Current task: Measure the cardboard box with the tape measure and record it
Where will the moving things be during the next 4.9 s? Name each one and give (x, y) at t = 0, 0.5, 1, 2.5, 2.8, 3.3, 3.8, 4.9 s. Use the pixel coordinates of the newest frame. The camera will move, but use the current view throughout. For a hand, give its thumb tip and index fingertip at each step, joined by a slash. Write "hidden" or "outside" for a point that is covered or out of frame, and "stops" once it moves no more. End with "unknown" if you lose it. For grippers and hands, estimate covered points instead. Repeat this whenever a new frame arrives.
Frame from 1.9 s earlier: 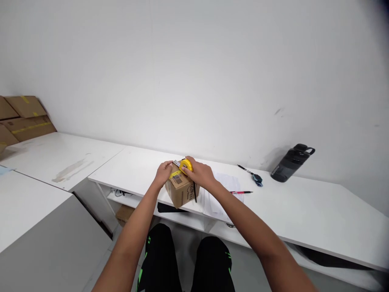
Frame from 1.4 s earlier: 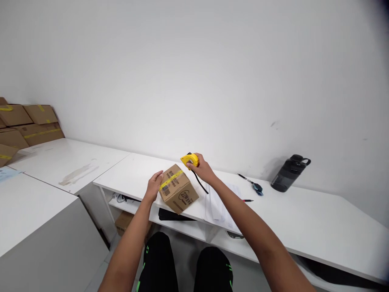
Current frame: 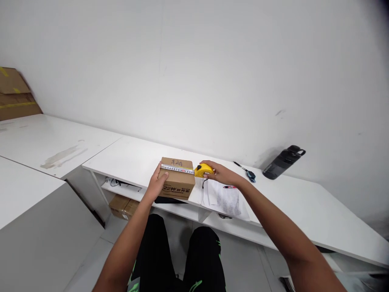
small cardboard box with yellow tape: (177, 178) (174, 181) (177, 167) (179, 157) stops
yellow tape measure: (204, 170) (166, 162) (194, 200) (231, 228) (233, 227) stops
red and black pen: (230, 187) (230, 187) (230, 187) (268, 200) (262, 198) stops
left hand: (167, 172)/(161, 161) (164, 171)/(159, 161) (172, 160)/(164, 152) (235, 228)/(233, 220) (236, 228)/(234, 220) (237, 229)/(235, 221) stops
right hand: (206, 175)/(199, 165) (168, 169)/(163, 156) (191, 207)/(196, 188) (263, 189)/(248, 194) (245, 191)/(249, 201) (245, 193)/(246, 201) stops

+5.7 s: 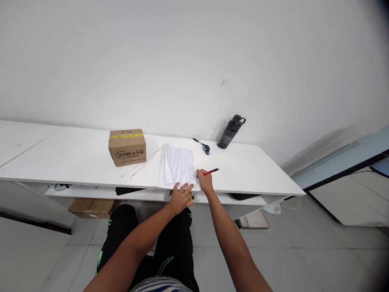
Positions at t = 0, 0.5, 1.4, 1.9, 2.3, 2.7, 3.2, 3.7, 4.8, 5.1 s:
small cardboard box with yellow tape: (128, 147) (128, 147) (127, 150) (131, 172) (134, 176) (135, 175) (137, 172) (135, 173) (132, 175) (135, 174)
yellow tape measure: (190, 200) (186, 195) (153, 169) (132, 152) (103, 156) (129, 157) (155, 165) (138, 158) (118, 147) (120, 146)
red and black pen: (208, 172) (173, 164) stops
left hand: (192, 203)/(192, 195) (193, 203)/(186, 189) (126, 157)/(127, 140) (107, 164)/(105, 158) (107, 168)/(106, 161) (107, 167)/(112, 160) (107, 166)/(113, 158) (106, 166)/(111, 159) (110, 161)/(97, 154) (118, 164)/(107, 157)
right hand: (198, 170)/(199, 177) (196, 172)/(197, 164) unknown

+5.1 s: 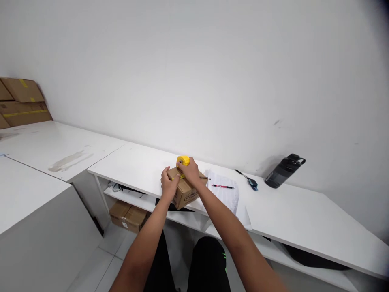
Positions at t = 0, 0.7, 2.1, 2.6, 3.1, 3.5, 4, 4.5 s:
yellow tape measure: (183, 161) (207, 189) (194, 171) (199, 168) (180, 165) (178, 163) (188, 167) (214, 179)
left hand: (177, 176)/(169, 168) (177, 175)/(170, 168) (176, 176)/(169, 169) (167, 187)/(158, 178) (179, 177)/(173, 170) (178, 177)/(171, 169) (178, 176)/(176, 170) (180, 174)/(179, 167)
right hand: (179, 163)/(185, 163) (199, 189)/(207, 190) (188, 174)/(194, 171) (195, 172)/(198, 169) (178, 172)/(179, 164) (177, 168)/(178, 163) (189, 174)/(193, 168) (217, 185)/(219, 180)

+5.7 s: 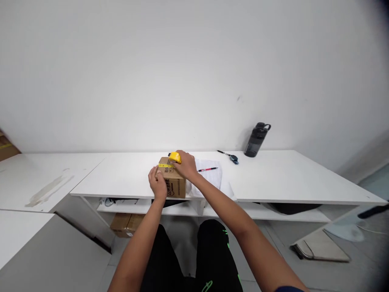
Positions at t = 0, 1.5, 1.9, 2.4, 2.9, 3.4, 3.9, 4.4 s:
small cardboard box with yellow tape: (173, 178) (173, 156) stops
yellow tape measure: (175, 157) (174, 144) stops
red and black pen: (208, 169) (212, 164) (228, 174) (242, 173) (237, 176) stops
left hand: (157, 172)/(158, 166) (209, 168)/(209, 166) (226, 173)/(226, 177) (230, 185)/(232, 178) (232, 189)/(228, 177) (232, 191)/(231, 177) stops
right hand: (172, 162)/(173, 155) (255, 240)/(256, 240) (291, 243)/(292, 244) (238, 169)/(240, 173) (226, 172)/(229, 182) (225, 176)/(227, 184) stops

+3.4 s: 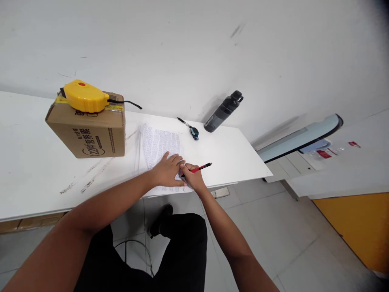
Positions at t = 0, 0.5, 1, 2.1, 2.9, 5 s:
red and black pen: (197, 169) (196, 169) (196, 169) (198, 168) (198, 168) (175, 157)
right hand: (181, 165)/(182, 175) (180, 166)/(182, 175) (180, 166)/(182, 175) (181, 165)/(184, 174) (181, 165)/(187, 173) (181, 168)/(182, 165)

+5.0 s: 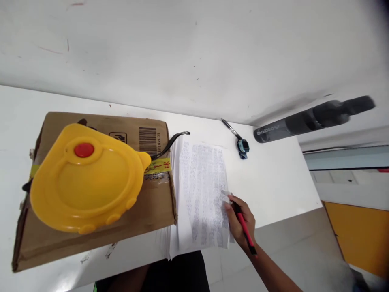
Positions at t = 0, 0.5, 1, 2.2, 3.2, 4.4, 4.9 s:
small cardboard box with yellow tape: (97, 191) (97, 191) (97, 191) (119, 213) (122, 215) (124, 206) (142, 211)
yellow tape measure: (88, 178) (88, 178) (88, 178) (80, 106) (81, 106) (94, 106) (129, 87)
red and black pen: (243, 225) (267, 276) outside outside outside outside hidden
right hand: (226, 205)/(227, 198) (225, 210)/(225, 194) (232, 214)/(228, 194) unknown

